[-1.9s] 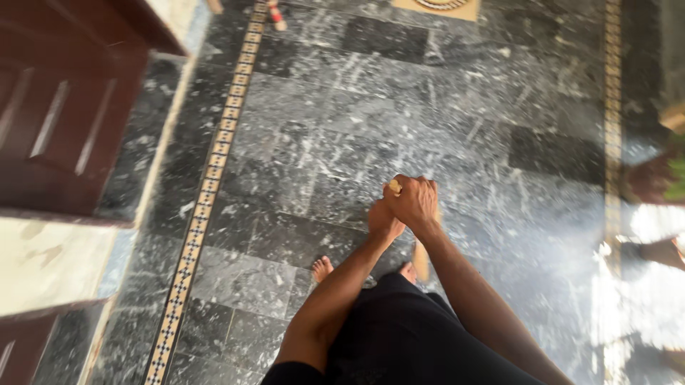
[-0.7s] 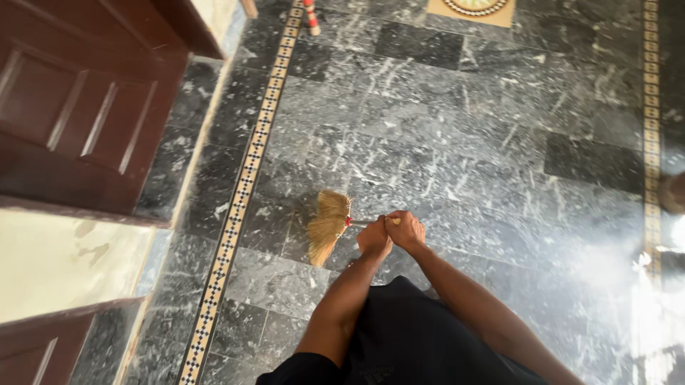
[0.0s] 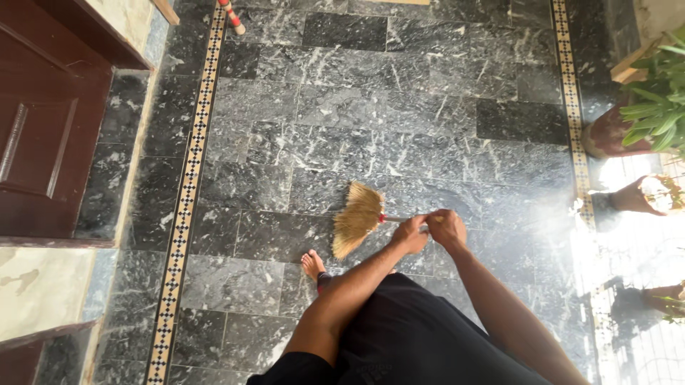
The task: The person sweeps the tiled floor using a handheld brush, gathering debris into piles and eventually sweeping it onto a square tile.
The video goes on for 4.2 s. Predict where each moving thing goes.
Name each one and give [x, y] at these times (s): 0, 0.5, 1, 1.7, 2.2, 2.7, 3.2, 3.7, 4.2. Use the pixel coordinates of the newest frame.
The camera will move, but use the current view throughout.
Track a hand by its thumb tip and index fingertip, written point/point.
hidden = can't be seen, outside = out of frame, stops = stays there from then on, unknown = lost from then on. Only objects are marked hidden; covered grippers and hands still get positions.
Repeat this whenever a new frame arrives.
straw broom with red collar: [375, 218] [438, 228] [439, 210] [218, 235] [280, 245] [341, 243] [395, 237] [483, 251] [366, 229]
left hand: [427, 232]/[429, 217] [452, 243]/[452, 209] [421, 232]/[414, 210] [321, 218]/[294, 201] [346, 238]/[331, 226] [409, 273]/[396, 241] [455, 286]/[440, 247] [461, 282]/[450, 250] [403, 257]/[390, 243]
right hand: [429, 216]/[431, 216] [449, 217]/[452, 215] [393, 200]/[399, 202] [298, 207]/[298, 210] [327, 234]/[327, 230] [395, 246]/[394, 242] [442, 249]/[443, 245] [446, 243]/[449, 239] [345, 228]/[361, 240]

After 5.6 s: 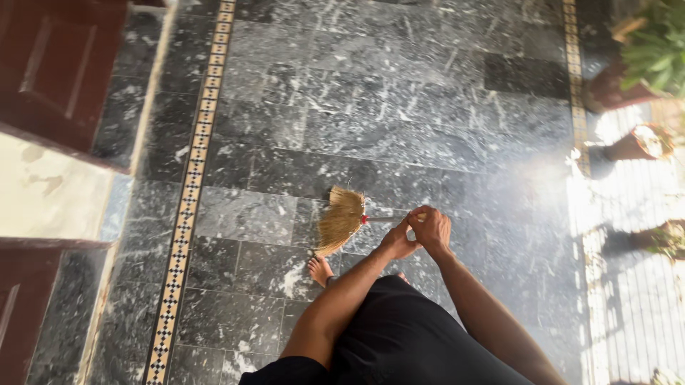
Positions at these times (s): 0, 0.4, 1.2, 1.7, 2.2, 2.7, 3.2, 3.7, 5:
straw broom with red collar: [358, 219] [413, 226] [397, 243] [245, 185] [220, 211] [285, 225] [363, 226] [412, 250] [201, 271]
left hand: [424, 243]/[411, 211] [460, 253]/[461, 225] [394, 201]/[387, 194] [296, 176]/[291, 174] [289, 209]/[275, 195] [345, 245]/[335, 226] [403, 271]/[399, 240] [428, 266]/[428, 241] [294, 268]/[266, 251]
right hand: [411, 217]/[414, 213] [453, 227]/[457, 224] [365, 182]/[370, 181] [280, 172]/[291, 174] [268, 197]/[275, 197] [327, 222]/[333, 221] [401, 236]/[404, 236] [428, 234]/[432, 233] [277, 275]/[274, 264]

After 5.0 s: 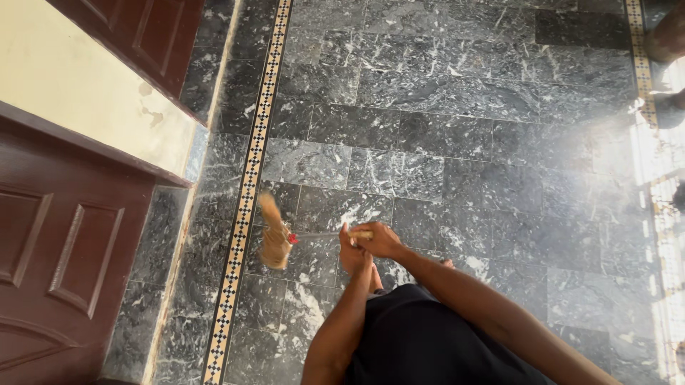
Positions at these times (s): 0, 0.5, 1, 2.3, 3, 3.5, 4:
straw broom with red collar: [288, 237] [359, 240] [452, 237] [335, 272] [353, 301] [444, 305] [538, 305]
left hand: [368, 239]/[342, 224] [399, 244]/[385, 228] [448, 265]/[444, 253] [393, 277]/[384, 275] [415, 316]/[402, 288] [489, 358]/[483, 305] [535, 360]/[515, 317]
right hand: [357, 241]/[353, 233] [388, 240]/[390, 235] [432, 258]/[443, 257] [376, 284]/[387, 273] [405, 298]/[411, 292] [493, 310]/[492, 308] [522, 309]/[523, 306]

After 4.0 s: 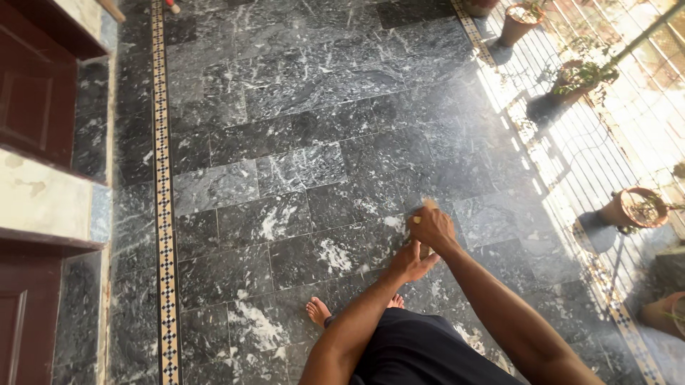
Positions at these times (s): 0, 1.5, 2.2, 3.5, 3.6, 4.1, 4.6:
straw broom with red collar: [426, 212] [283, 283] [377, 252] [358, 335] [327, 335] [352, 317] [423, 285]
left hand: [439, 257]/[419, 232] [321, 277]/[318, 272] [419, 265]/[408, 241] [403, 277]/[394, 266] [391, 285]/[379, 276] [417, 314]/[391, 293] [478, 298]/[454, 268]
right hand: [411, 218]/[415, 217] [311, 278]/[316, 271] [409, 248]/[412, 244] [402, 260]/[400, 257] [388, 274]/[386, 273] [398, 301]/[398, 295] [459, 278]/[459, 273]

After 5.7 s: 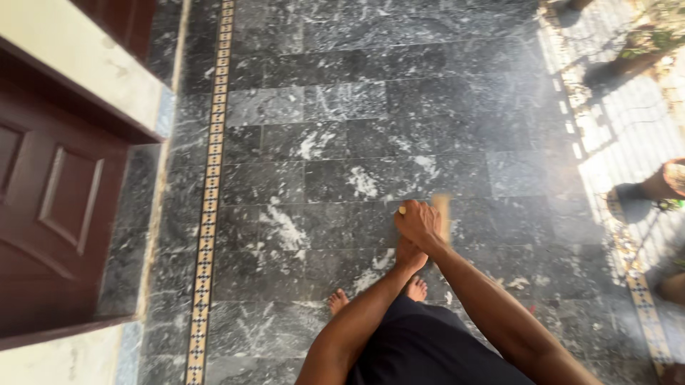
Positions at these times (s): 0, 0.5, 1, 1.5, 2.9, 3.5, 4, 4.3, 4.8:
straw broom with red collar: [440, 214] [268, 234] [297, 262] [349, 260] [474, 288] [304, 294] [311, 311] [340, 305] [413, 299]
left hand: [436, 238]/[431, 226] [352, 230]/[324, 222] [362, 261]/[339, 244] [406, 267]/[385, 239] [449, 274]/[441, 260] [356, 278]/[345, 268] [378, 319]/[361, 293] [407, 319]/[384, 286] [472, 334]/[459, 297]
right hand: [401, 211]/[404, 209] [315, 222]/[313, 220] [334, 251]/[337, 249] [390, 246]/[395, 247] [402, 270]/[410, 266] [344, 277]/[351, 271] [365, 309]/[366, 301] [390, 306]/[392, 299] [462, 307]/[463, 301]

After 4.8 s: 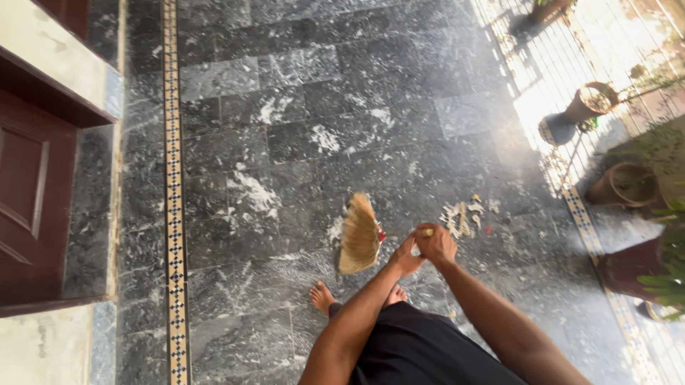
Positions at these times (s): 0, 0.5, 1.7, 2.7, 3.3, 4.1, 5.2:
straw broom with red collar: [374, 235] [430, 221] [235, 327] [334, 289] [408, 280] outside [327, 328]
left hand: [430, 255]/[416, 227] [421, 266]/[405, 242] [303, 286]/[284, 283] [395, 297]/[387, 272] [437, 312]/[428, 283] [336, 346]/[326, 332] [372, 332]/[355, 305]
right hand: [417, 231]/[418, 228] [414, 241]/[415, 236] [291, 295]/[295, 288] [369, 290]/[375, 286] [417, 290]/[423, 286] [303, 356]/[312, 351] [354, 326]/[353, 320]

